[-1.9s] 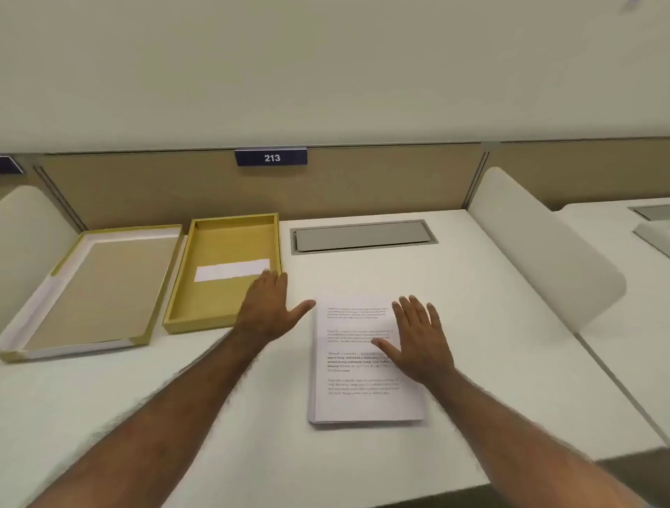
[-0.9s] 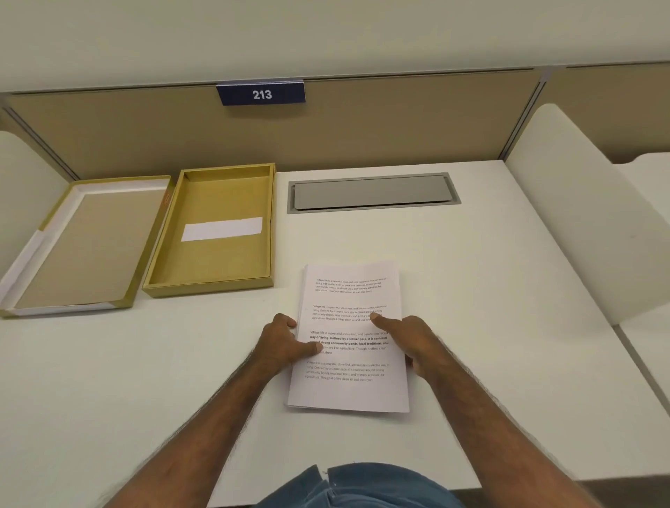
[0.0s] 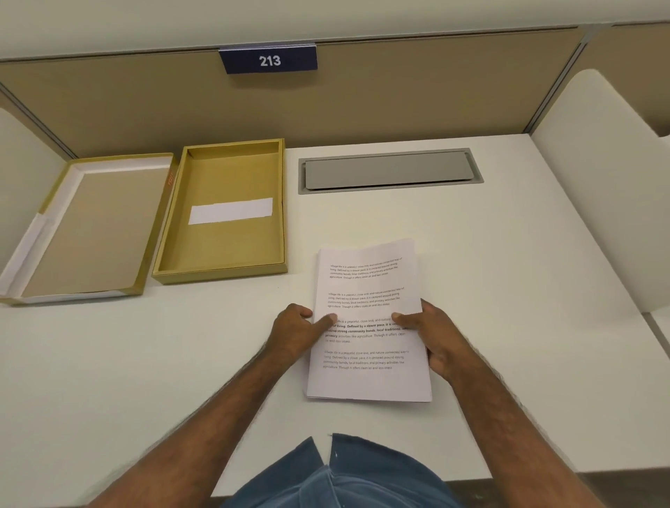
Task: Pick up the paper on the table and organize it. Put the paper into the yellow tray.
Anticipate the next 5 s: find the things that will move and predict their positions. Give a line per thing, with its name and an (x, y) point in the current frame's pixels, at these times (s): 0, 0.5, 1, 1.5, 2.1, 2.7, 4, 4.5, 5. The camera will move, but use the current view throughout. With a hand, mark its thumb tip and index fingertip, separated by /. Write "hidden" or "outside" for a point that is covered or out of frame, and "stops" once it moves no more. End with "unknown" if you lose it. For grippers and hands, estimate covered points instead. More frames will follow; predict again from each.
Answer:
stack of printed white paper: (367, 322) (359, 261) (366, 267) (365, 271) (365, 271) (352, 270) (371, 271) (367, 269) (299, 265)
left hand: (335, 313)/(313, 321) (309, 245)/(307, 232) (333, 282)/(320, 255) (333, 278)/(316, 256) (334, 273)/(310, 246) (335, 269)/(308, 237) (338, 291)/(328, 268) (327, 309)/(322, 288) (261, 317)/(260, 299)
right hand: (392, 320)/(389, 302) (402, 284)/(403, 256) (398, 283)/(406, 262) (397, 283)/(400, 263) (407, 259)/(460, 195) (369, 278)/(379, 204) (394, 288)/(393, 273) (393, 309)/(391, 289) (331, 295)/(329, 276)

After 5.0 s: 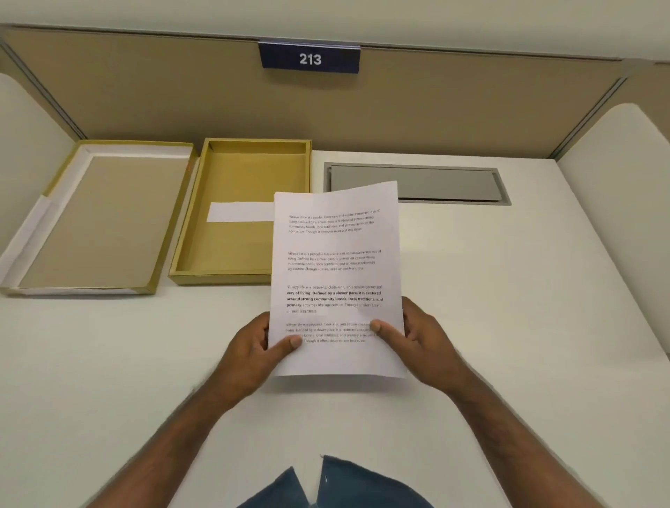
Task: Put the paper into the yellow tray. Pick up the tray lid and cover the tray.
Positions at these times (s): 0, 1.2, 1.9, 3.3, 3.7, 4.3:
stack of printed white paper: (337, 281) (247, 208) (251, 208) (246, 212) (245, 212) (252, 216)
left hand: (292, 333)/(291, 313) (230, 204)/(220, 213) (220, 215)/(210, 213) (202, 262)/(192, 244) (215, 229)/(209, 222) (223, 187)/(219, 186)
right hand: (370, 316)/(366, 295) (267, 192)/(284, 207) (271, 199)/(291, 192) (309, 253)/(319, 231) (265, 217)/(286, 204) (260, 187)/(289, 185)

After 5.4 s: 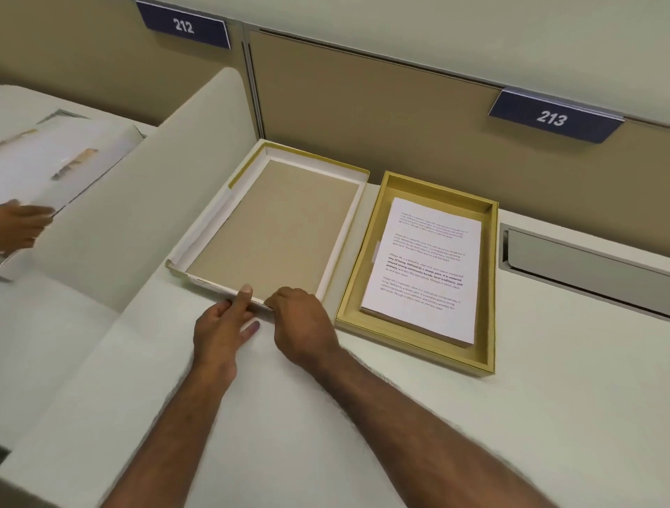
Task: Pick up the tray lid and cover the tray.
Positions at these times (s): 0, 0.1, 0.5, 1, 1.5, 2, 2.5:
yellow tray lid with white panel: (275, 226) (267, 224) (296, 190) (405, 224) (424, 250) (421, 260) (419, 262)
left hand: (249, 290)/(250, 299) (256, 283)/(253, 291) (305, 274)/(283, 260) (378, 303)/(385, 261) (366, 278)/(358, 278) (348, 278)/(351, 284) (351, 289)/(340, 279)
right hand: (284, 315)/(270, 308) (277, 312)/(264, 308) (341, 233)/(340, 227) (500, 223)/(476, 223) (501, 285)/(506, 285) (500, 313)/(497, 315) (494, 324)/(498, 323)

